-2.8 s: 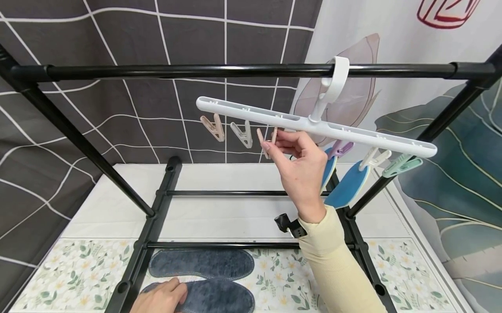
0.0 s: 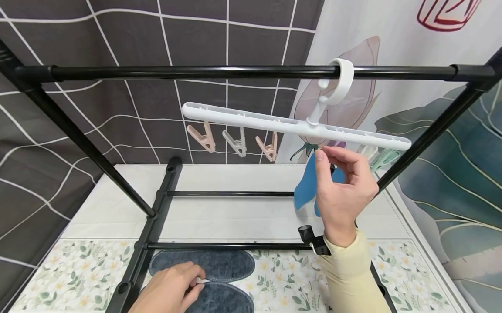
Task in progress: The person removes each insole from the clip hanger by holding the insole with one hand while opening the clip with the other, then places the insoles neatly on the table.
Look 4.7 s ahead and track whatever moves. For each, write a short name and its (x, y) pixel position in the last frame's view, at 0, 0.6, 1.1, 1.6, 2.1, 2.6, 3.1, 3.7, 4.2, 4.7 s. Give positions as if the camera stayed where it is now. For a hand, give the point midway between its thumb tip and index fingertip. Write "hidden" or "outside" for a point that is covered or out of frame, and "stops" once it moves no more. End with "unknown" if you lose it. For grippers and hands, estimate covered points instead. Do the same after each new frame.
blue insole: (307, 185) (307, 185) (307, 185) (307, 185) (307, 185) (307, 185) (298, 184) (294, 187) stops
left hand: (207, 288) (224, 255) (238, 230) (248, 216) (266, 203) (280, 199) (287, 201) (295, 204) (299, 208) (298, 209)
right hand: (329, 150) (347, 150) (341, 142) (338, 139) (337, 139) (331, 140) (330, 143) (329, 146) stops

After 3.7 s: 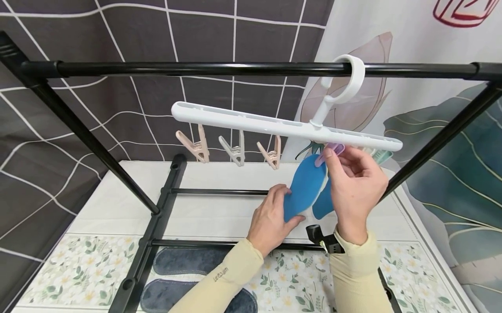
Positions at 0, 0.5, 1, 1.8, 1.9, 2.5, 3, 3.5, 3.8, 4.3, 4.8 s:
blue insole: (304, 189) (306, 189) (305, 190) (305, 191) (305, 191) (303, 191) (302, 191) (299, 191) (298, 193) (301, 196) (300, 203)
left hand: (301, 205) (305, 208) (304, 209) (304, 210) (304, 210) (302, 211) (300, 211) (296, 211) (294, 211) (292, 212) (290, 216)

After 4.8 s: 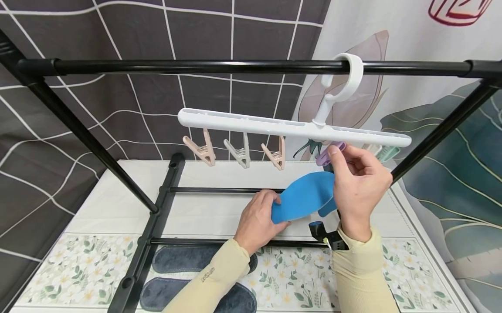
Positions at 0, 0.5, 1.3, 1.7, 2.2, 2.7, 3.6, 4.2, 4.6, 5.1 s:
blue insole: (299, 199) (299, 210) (300, 224) (301, 231) (302, 238) (302, 246) (302, 255) (305, 259) (307, 261) (308, 265)
left hand: (288, 213) (288, 222) (290, 233) (292, 239) (294, 245) (297, 252) (297, 262) (301, 266) (305, 270) (305, 274)

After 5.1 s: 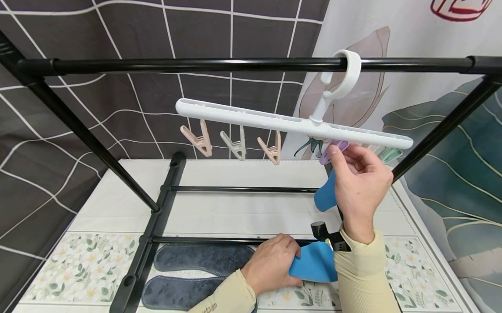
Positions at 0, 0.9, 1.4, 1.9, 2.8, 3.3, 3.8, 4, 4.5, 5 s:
left hand: (306, 272) (305, 278) (304, 276) (302, 279) (302, 279) (302, 280) (305, 279) (307, 277) (309, 251) (314, 218)
right hand: (342, 145) (342, 146) (343, 145) (346, 144) (346, 144) (349, 145) (361, 150) (373, 151) (386, 148) (378, 140)

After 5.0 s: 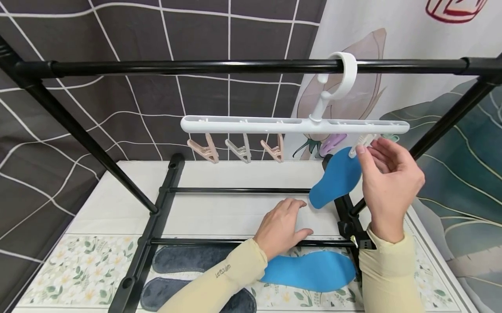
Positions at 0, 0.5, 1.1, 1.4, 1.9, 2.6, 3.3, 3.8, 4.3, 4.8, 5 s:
blue insole: (337, 178) (337, 178) (334, 180) (334, 182) (333, 183) (331, 184) (330, 184) (328, 185) (326, 186) (324, 188) (322, 188)
left hand: (312, 219) (316, 199) (322, 193) (326, 194) stops

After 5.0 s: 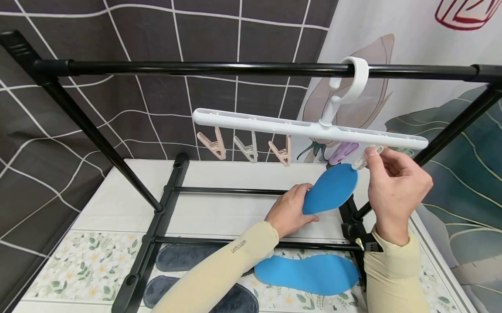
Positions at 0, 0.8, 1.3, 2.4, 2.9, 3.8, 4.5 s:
blue insole: (329, 190) (328, 195) (327, 200) (324, 221) (321, 233) (320, 260) (319, 276)
left hand: (320, 202) (314, 205) (313, 209) (310, 228) (307, 240) (305, 268) (306, 283)

